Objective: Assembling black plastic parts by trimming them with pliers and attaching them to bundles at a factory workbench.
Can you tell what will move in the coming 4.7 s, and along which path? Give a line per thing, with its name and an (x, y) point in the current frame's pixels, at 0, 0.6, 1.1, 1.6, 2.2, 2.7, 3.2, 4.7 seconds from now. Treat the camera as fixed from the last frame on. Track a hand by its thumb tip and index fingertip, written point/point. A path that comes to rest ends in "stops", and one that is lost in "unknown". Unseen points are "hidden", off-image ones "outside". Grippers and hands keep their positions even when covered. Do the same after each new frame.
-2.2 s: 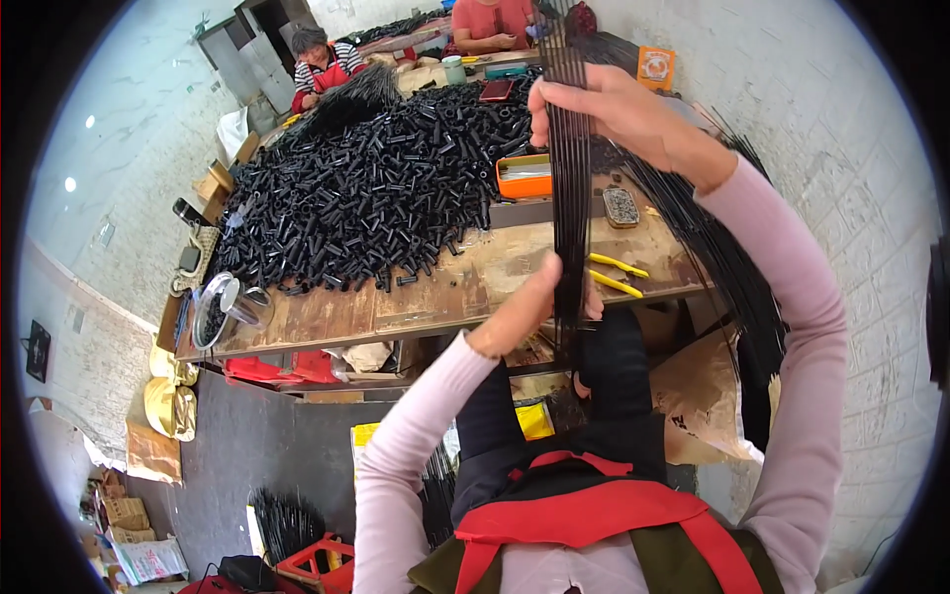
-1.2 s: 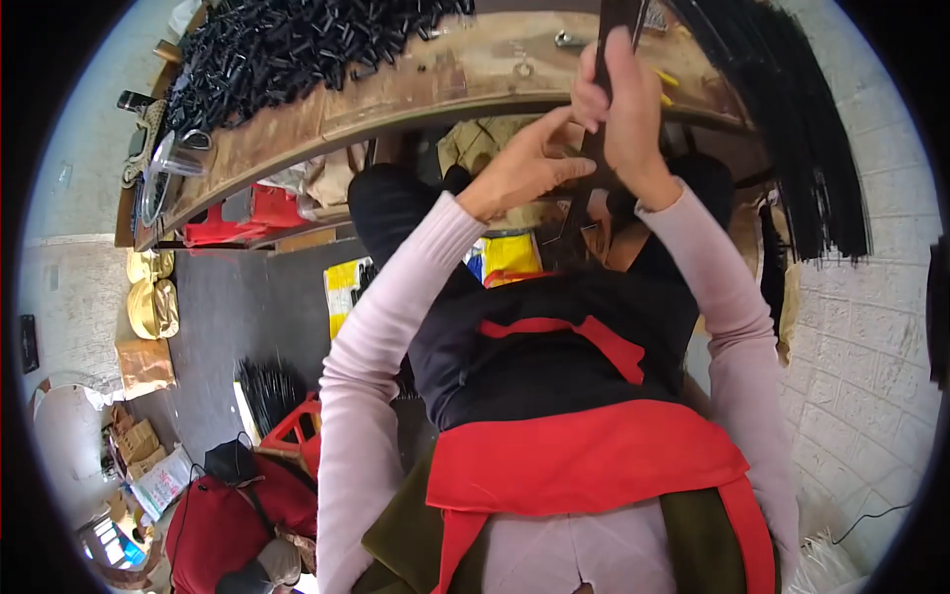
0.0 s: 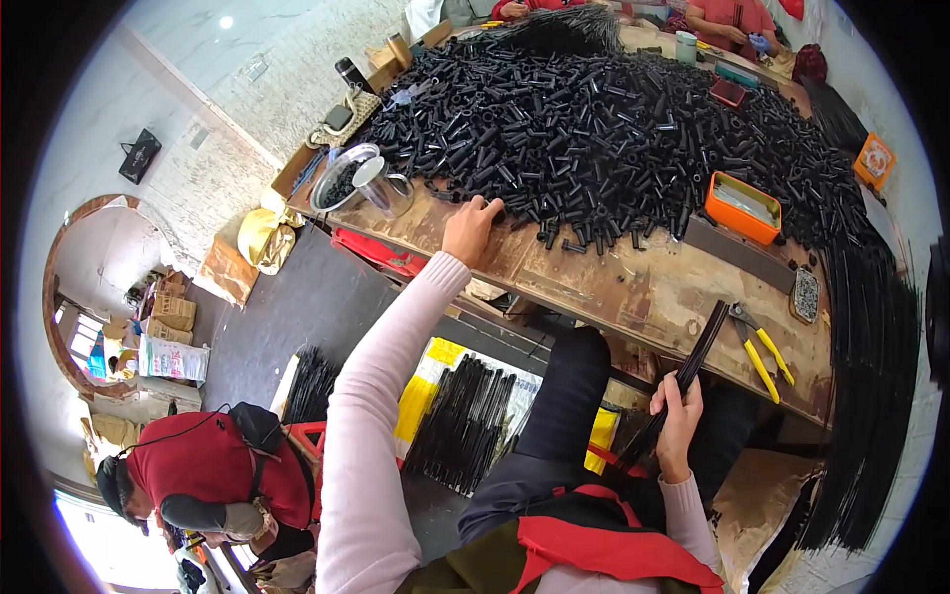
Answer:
bundle of black umbrella ribs: (675, 391) (682, 393) (676, 405) (617, 503) (628, 473) stops
black plastic runner tube: hidden hidden (646, 264) (769, 435) (597, 350) (596, 376) (598, 383) (590, 385)
left hand: (492, 220)/(499, 207) (496, 198)/(476, 191) (660, 263)/(664, 274) (772, 466)/(771, 452) (616, 351)/(622, 357) (614, 378)/(622, 373) (621, 390)/(631, 384) (621, 392)/(627, 363)
right hand: (673, 377)/(672, 379) (675, 380)/(677, 379) (689, 395)/(669, 392) (629, 438)/(628, 428) (625, 444)/(622, 438) stops

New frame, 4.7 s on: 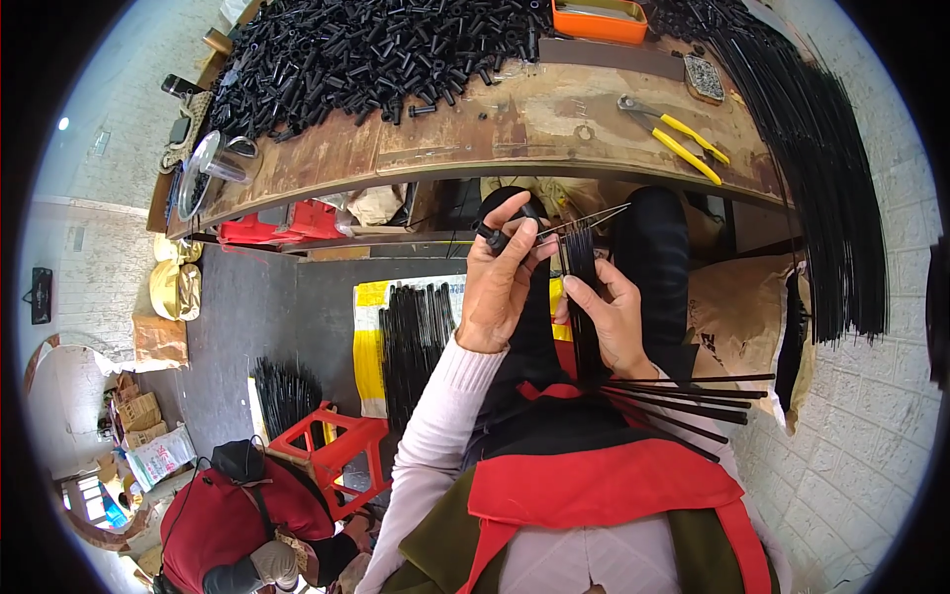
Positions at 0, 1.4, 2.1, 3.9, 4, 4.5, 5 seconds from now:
black plastic runner tube: (491, 236) (486, 239) (480, 259) (489, 251) (488, 251) (492, 246) (502, 249)
left hand: (529, 227)/(523, 197) (523, 232)/(534, 224) (520, 253)/(527, 223) (540, 252)/(538, 224) (539, 252)/(535, 223) (539, 248)/(537, 221) (540, 245)/(552, 225)

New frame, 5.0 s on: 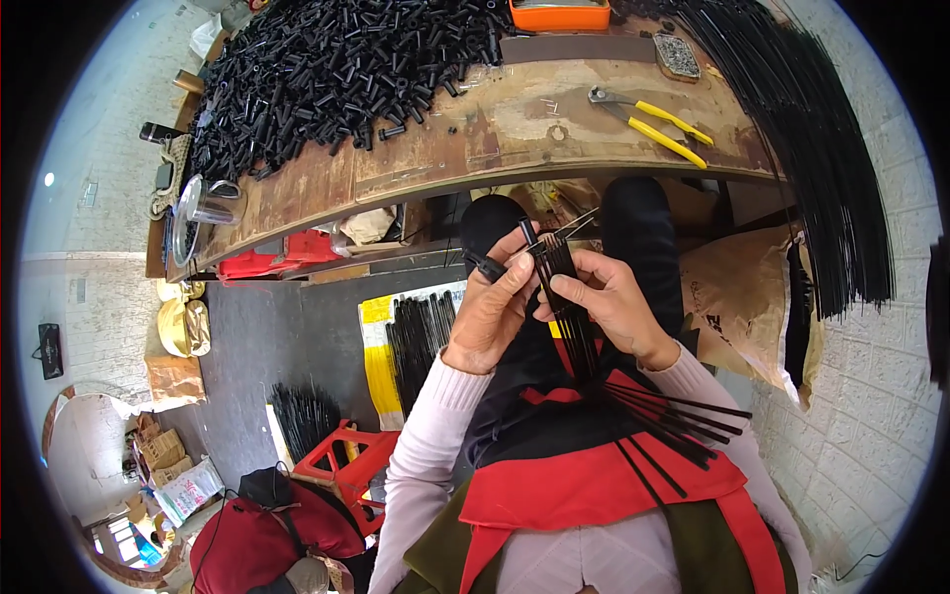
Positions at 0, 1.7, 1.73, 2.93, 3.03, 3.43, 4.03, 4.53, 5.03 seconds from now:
bundle of black umbrella ribs: (568, 309) (559, 314) (560, 315) (554, 313) (553, 312) (552, 316) (555, 322) (537, 319) (531, 299)
black plastic runner tube: (485, 266) (506, 211) (507, 211) (495, 219) (497, 219) (496, 226) (504, 224) (481, 231) (471, 203)
left hand: (522, 258)/(534, 233) (514, 222)/(505, 199) (514, 223)/(506, 200) (514, 261)/(473, 204) (513, 259)/(474, 205) (503, 261)/(491, 207) (508, 260)/(509, 217) (494, 283)/(487, 243) (489, 244)/(487, 215)
right hand: (556, 280)/(542, 276) (549, 283)/(529, 270) (549, 282)/(529, 268) (540, 279)/(522, 269) (541, 279)/(523, 269) (542, 284)/(523, 276) (542, 289)/(526, 283) (536, 297)/(522, 268) (527, 272)/(524, 266)

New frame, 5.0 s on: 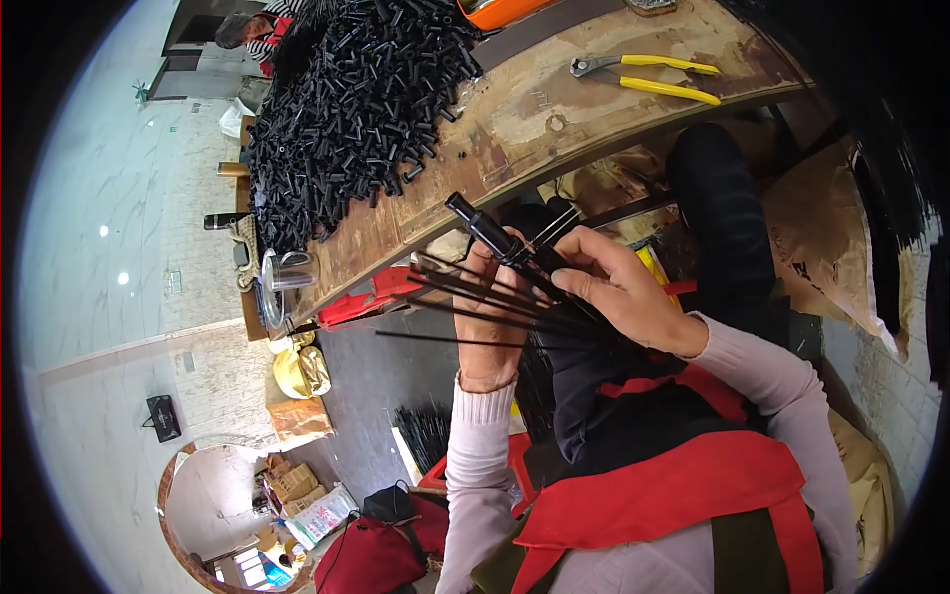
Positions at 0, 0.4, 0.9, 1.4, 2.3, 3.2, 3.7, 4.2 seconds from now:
bundle of black umbrella ribs: (567, 304) (562, 296) (554, 286) (550, 284) (564, 264) (550, 283) (550, 293) (550, 294)
black plastic runner tube: (484, 227) (483, 222) (479, 226) (471, 237) (508, 175) (488, 196) (486, 204) (488, 212)
left hand: (510, 261)/(505, 232) (512, 266)/(500, 227) (509, 268)/(499, 230) (503, 280)/(498, 236) (511, 234)/(525, 212) (526, 237)/(517, 222) (540, 238)/(523, 227) (546, 246)/(534, 233)
right hand: (555, 279)/(554, 272) (553, 276)/(555, 271) (547, 270)/(544, 265) (544, 273)/(539, 268) (565, 247)/(561, 235) (546, 246)/(542, 232) (553, 259)/(552, 249) (556, 254)/(558, 244)

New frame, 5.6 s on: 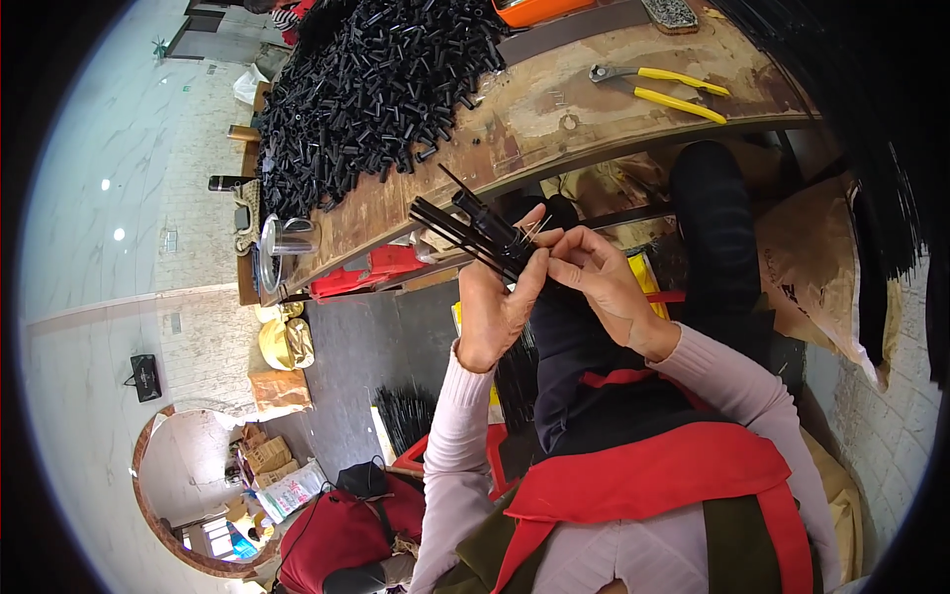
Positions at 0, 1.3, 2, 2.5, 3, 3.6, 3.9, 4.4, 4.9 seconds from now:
bundle of black umbrella ribs: (537, 285) (567, 264) (571, 303) (575, 285) (590, 268) (589, 279) (580, 278) (583, 271) (578, 277)
black plastic runner tube: (487, 223) (547, 211) (564, 249) (572, 234) (597, 216) (593, 221) (576, 213) (581, 205) (568, 213)
yellow-handled pliers: (659, 88) (701, 175) (658, 296) (656, 300) (676, 280) (671, 303) (664, 272) stops
left hand: (544, 254)/(552, 234) (596, 248)/(597, 231) (602, 300)/(624, 257) (600, 288)/(629, 243) (615, 266)/(641, 233) (612, 282)/(643, 247) (610, 268)/(627, 243) (610, 259)/(623, 245) (600, 265)/(613, 254)
right hand: (552, 261)/(558, 257) (698, 209)/(684, 215) (680, 345)/(659, 287) (689, 337)/(675, 312) (708, 333)/(684, 308) (692, 344)/(682, 317) (682, 287)/(690, 263) (665, 289)/(690, 277) (660, 294)/(688, 301)

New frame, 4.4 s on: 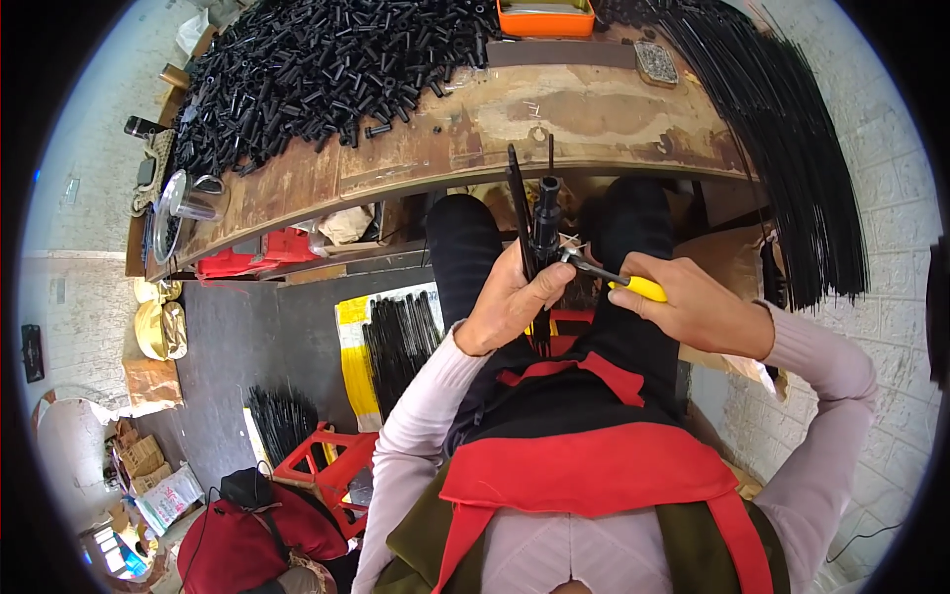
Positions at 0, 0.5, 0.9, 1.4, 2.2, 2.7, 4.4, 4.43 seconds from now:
black plastic runner tube: (546, 212) (534, 218) (561, 214) (517, 214) (524, 219) (532, 231) (532, 205) (537, 206)
yellow-handled pliers: (620, 279) (615, 285) (641, 272) (618, 256) (624, 252) (615, 274) (619, 251) (620, 257)
left hand: (571, 266)/(576, 256) (563, 270)/(567, 263) (587, 269)/(584, 260) (549, 253)/(542, 250) (555, 267)/(548, 266) (565, 279)/(561, 267) (575, 253)/(581, 228) (576, 255)/(584, 228)
right hand: (617, 299)/(634, 291) (608, 303)/(628, 312) (639, 288)/(671, 295) (637, 271)/(604, 224) (650, 254)/(613, 207) (619, 294)/(605, 257) (646, 280)/(636, 233) (648, 287)/(637, 240)

